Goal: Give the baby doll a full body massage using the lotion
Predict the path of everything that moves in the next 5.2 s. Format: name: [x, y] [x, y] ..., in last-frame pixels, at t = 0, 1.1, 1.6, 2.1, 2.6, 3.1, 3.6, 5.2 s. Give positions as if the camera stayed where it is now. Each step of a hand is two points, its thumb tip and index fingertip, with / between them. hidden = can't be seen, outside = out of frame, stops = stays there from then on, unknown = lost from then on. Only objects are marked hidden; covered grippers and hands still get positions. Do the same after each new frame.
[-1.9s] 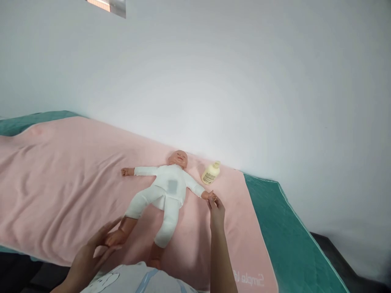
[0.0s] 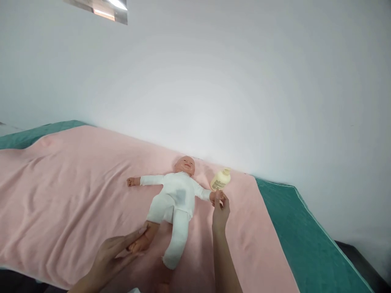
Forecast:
right hand: [218, 194]/[219, 192] [221, 194]/[221, 192] [218, 196]/[220, 192] [215, 193]/[218, 190] [184, 206]/[180, 197] [213, 195]/[215, 192] [223, 201]/[222, 203] [217, 193]/[219, 191]

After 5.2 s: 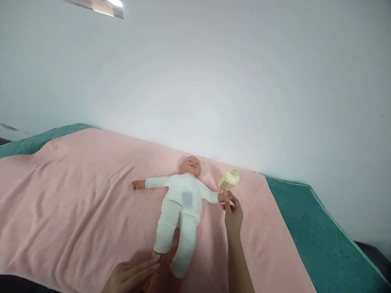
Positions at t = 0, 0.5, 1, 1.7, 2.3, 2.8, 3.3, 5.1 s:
left hand: [147, 277]/[156, 263] outside/[153, 273] [151, 264]/[156, 251] [152, 252]/[157, 234] outside/[153, 277] outside/[152, 275] [157, 253]/[163, 236] [136, 291]/[143, 268]
right hand: [226, 196]/[228, 193] [232, 203]/[228, 208] [209, 202]/[211, 193] [206, 201]/[209, 194] [232, 201]/[230, 205] [231, 202]/[230, 205] [200, 208]/[197, 199] [222, 242]/[229, 231]

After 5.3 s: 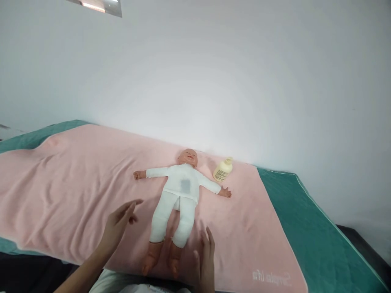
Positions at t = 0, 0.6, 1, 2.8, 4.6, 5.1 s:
right hand: [197, 250]/[202, 229] [171, 271]/[173, 252] [183, 261]/[187, 243] [181, 273]/[182, 252] [178, 274]/[180, 258] [188, 253]/[186, 241]

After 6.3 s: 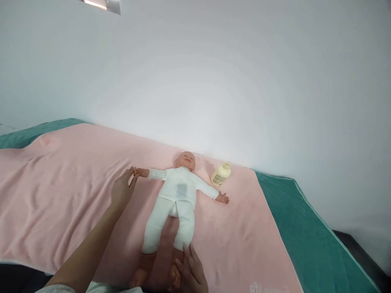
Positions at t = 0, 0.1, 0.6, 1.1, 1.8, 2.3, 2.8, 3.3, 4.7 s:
right hand: [174, 280]/[177, 259] [169, 290]/[173, 266] [174, 279]/[178, 258] [183, 229]/[183, 212] [178, 256]/[180, 239] [167, 285]/[169, 265] [186, 255]/[182, 240] [189, 219]/[188, 201] [172, 277]/[170, 262]

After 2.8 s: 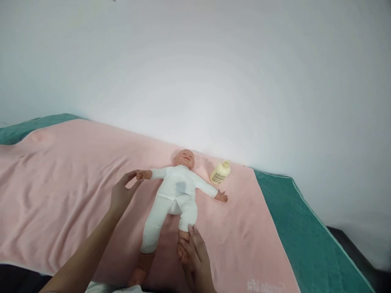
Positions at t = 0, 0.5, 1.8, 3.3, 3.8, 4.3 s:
left hand: [142, 179]/[139, 173] [173, 195]/[178, 191] [126, 179]/[124, 174] [146, 171]/[147, 164] [128, 175]/[124, 171] [138, 170]/[132, 163]
right hand: [185, 254]/[181, 239] [188, 219]/[187, 201] [170, 276]/[169, 262] [180, 263]/[179, 244] [176, 275]/[175, 262] [187, 254]/[186, 238]

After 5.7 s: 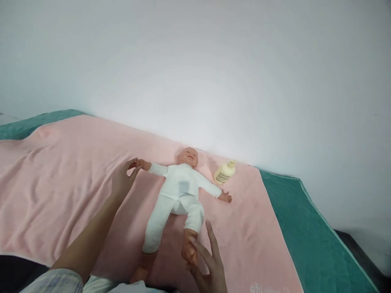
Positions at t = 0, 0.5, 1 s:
left hand: [139, 166]/[139, 159] [136, 170]/[130, 165] [135, 172]/[133, 171]
right hand: [191, 259]/[192, 237] [176, 276]/[173, 264] [175, 277]/[170, 267]

